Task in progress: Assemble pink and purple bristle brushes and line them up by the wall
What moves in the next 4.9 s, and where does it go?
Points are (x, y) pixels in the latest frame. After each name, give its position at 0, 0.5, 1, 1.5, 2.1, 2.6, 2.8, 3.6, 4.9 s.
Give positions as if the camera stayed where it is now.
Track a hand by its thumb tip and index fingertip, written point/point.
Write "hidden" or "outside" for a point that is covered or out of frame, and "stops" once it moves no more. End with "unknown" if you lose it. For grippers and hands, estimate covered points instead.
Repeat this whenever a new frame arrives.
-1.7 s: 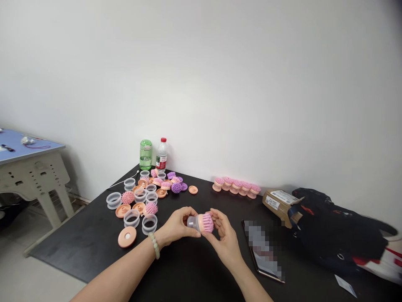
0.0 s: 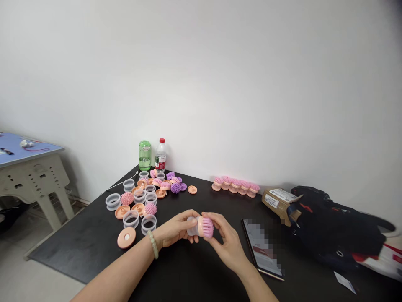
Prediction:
pink bristle brush with clear body: (201, 226) (200, 226) (200, 224) (200, 227) (200, 226) (200, 230) (201, 226) (201, 225) (207, 220)
left hand: (200, 220)/(202, 223) (199, 229)/(201, 220) (199, 227)/(201, 219) (200, 227)/(201, 222) (200, 226)/(200, 220) (197, 213)/(201, 227) (199, 219)/(201, 221) (200, 227)/(199, 217) (197, 219)/(197, 211)
right hand: (206, 233)/(204, 217) (205, 233)/(205, 217) (207, 232)/(207, 216) (205, 234)/(203, 218) (205, 234)/(202, 218) (210, 236)/(199, 225) (201, 236)/(207, 211) (206, 234)/(200, 222) (208, 223)/(212, 208)

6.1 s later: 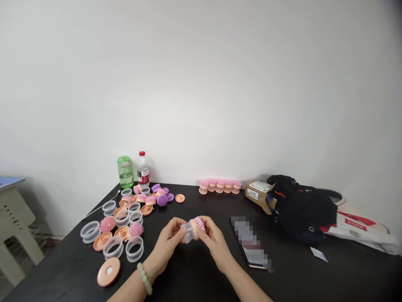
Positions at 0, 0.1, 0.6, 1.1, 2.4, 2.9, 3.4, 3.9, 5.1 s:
pink bristle brush with clear body: (193, 229) (194, 229) (195, 204) (194, 187) stops
purple bristle brush head: (162, 200) (162, 200) (162, 200) (162, 200) (161, 201) (176, 217) (196, 236) (201, 228) (200, 238)
clear plastic brush body: (136, 219) (136, 219) (136, 219) (136, 219) (136, 219) (136, 219) (148, 215) (162, 210) (188, 236)
left hand: (188, 226)/(189, 228) (191, 229)/(188, 228) (184, 241)/(185, 220) (190, 250)/(191, 228) (191, 259)/(194, 237) (165, 226)/(167, 216) (147, 210)/(142, 204) (164, 212)/(162, 202) (197, 246)/(191, 230)
right hand: (196, 226)/(194, 222) (196, 226)/(194, 223) (196, 205)/(195, 195) (193, 185)/(196, 181) (164, 207)/(158, 198) (180, 219)/(174, 210) (197, 240)/(196, 227) (201, 231)/(202, 220) (203, 247)/(200, 226)

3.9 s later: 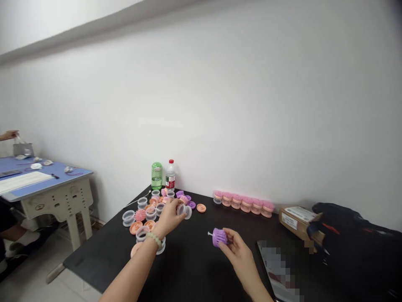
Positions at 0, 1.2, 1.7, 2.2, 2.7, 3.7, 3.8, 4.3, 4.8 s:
purple bristle brush head: (219, 237) (217, 244) (217, 242) (217, 248) (220, 244) (220, 245) (220, 245) (218, 247) (215, 248)
clear plastic brush body: (184, 211) (206, 240) (205, 240) (206, 249) (209, 242) (209, 246) (209, 246) (207, 251) (205, 252)
left hand: (186, 214)/(185, 205) (213, 251)/(209, 236) (214, 253)/(210, 236) (212, 237)/(211, 247) (201, 222)/(210, 237) (212, 251)/(213, 240) (211, 243)/(213, 233) (212, 241)/(217, 244) (217, 271)/(215, 242)
right hand: (220, 241)/(222, 232) (220, 256)/(218, 234) (220, 254)/(217, 234) (220, 258)/(214, 241) (218, 254)/(217, 239) (220, 254)/(223, 232) (220, 255)/(223, 232) (218, 256)/(221, 232) (217, 258)/(219, 232)

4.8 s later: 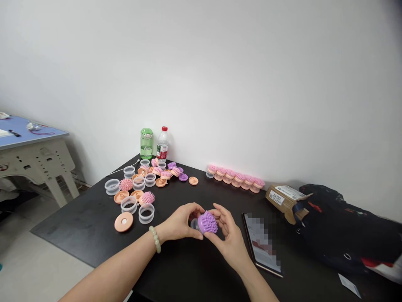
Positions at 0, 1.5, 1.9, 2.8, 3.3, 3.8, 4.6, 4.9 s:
purple bristle brush head: (208, 223) (174, 195) (186, 203) (187, 203) (185, 201) (185, 201) (192, 206) (208, 203)
clear plastic brush body: (195, 224) (182, 198) (195, 206) (196, 206) (194, 204) (195, 204) (194, 215) (205, 209)
purple round lid: (183, 177) (193, 198) (202, 209) (203, 209) (200, 206) (200, 207) (197, 217) (203, 212)
left hand: (206, 242)/(205, 215) (189, 200)/(179, 194) (199, 210)/(190, 201) (200, 215)/(193, 204) (199, 213)/(189, 200) (199, 215)/(189, 199) (190, 219)/(193, 197) (194, 222)/(196, 199)
right hand: (207, 230)/(212, 206) (195, 202)/(191, 189) (198, 216)/(200, 202) (200, 214)/(201, 208) (201, 213)/(206, 193) (206, 208)/(206, 196) (196, 223)/(194, 201) (205, 214)/(206, 201)

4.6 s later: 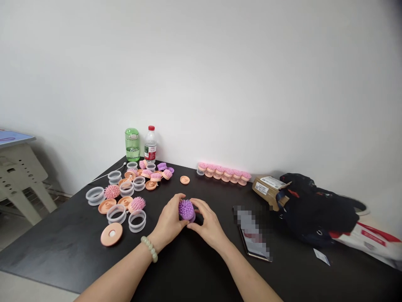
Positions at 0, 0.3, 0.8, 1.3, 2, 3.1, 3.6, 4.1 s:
purple bristle brush head: (186, 208) (201, 202) (196, 173) (193, 165) stops
clear plastic brush body: (188, 217) (199, 208) (194, 179) (193, 174) (193, 169) stops
purple round lid: (192, 218) (197, 211) (193, 181) (192, 177) (192, 172) stops
pink bristle brush head: (167, 174) (167, 174) (167, 174) (167, 174) (168, 182) (197, 218) (203, 214) (201, 221)
clear plastic brush body: (137, 221) (137, 221) (137, 221) (137, 221) (137, 221) (158, 218) (188, 214) (187, 224)
left hand: (184, 221)/(186, 198) (189, 224)/(189, 200) (192, 231)/(195, 205) (192, 234)/(196, 205) (188, 222)/(190, 201) (155, 225)/(161, 212) (196, 226)/(192, 208) (197, 231)/(192, 216)
right hand: (191, 224)/(187, 202) (199, 213)/(199, 199) (194, 179)/(197, 179) (186, 170)/(188, 173) (165, 190)/(164, 179) (191, 226)/(193, 207) (197, 222)/(199, 201) (192, 234)/(197, 211)

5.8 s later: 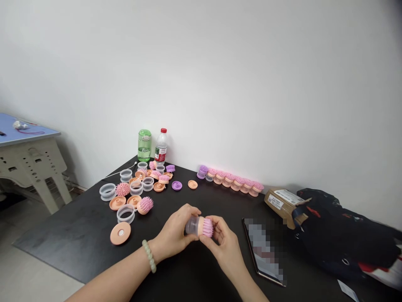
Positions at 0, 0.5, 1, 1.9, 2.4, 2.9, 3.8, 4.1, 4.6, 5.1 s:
pink bristle brush head: (205, 227) (174, 197) (165, 195) (185, 215) (183, 211) (168, 197) (178, 207) (182, 213) stops
clear plastic brush body: (192, 226) (180, 203) (176, 195) (195, 219) (195, 216) (178, 200) (189, 212) (193, 217) (193, 219) (191, 224)
purple round lid: (177, 185) (177, 185) (176, 186) (204, 222) (204, 222) (193, 228) (193, 228) (193, 228) (193, 228) hidden
peach round lid: (192, 185) (192, 185) (192, 185) (192, 185) (192, 185) (192, 185) (196, 215) (202, 221) (200, 223) (198, 226)
left hand: (200, 235)/(201, 217) (184, 205)/(175, 190) (179, 198)/(169, 188) (200, 228)/(192, 211) (197, 223)/(189, 203) (180, 197)/(169, 192) (191, 214)/(182, 201) (197, 226)/(190, 209) (198, 227)/(191, 212) (198, 219)/(192, 222)
right hand: (201, 233)/(204, 223) (195, 209)/(196, 202) (179, 191)/(176, 183) (202, 231)/(205, 212) (203, 227)/(205, 211) (193, 206)/(192, 197) (198, 223)/(195, 205) (202, 228)/(203, 209) (200, 230)/(202, 211) (206, 231)/(195, 220)

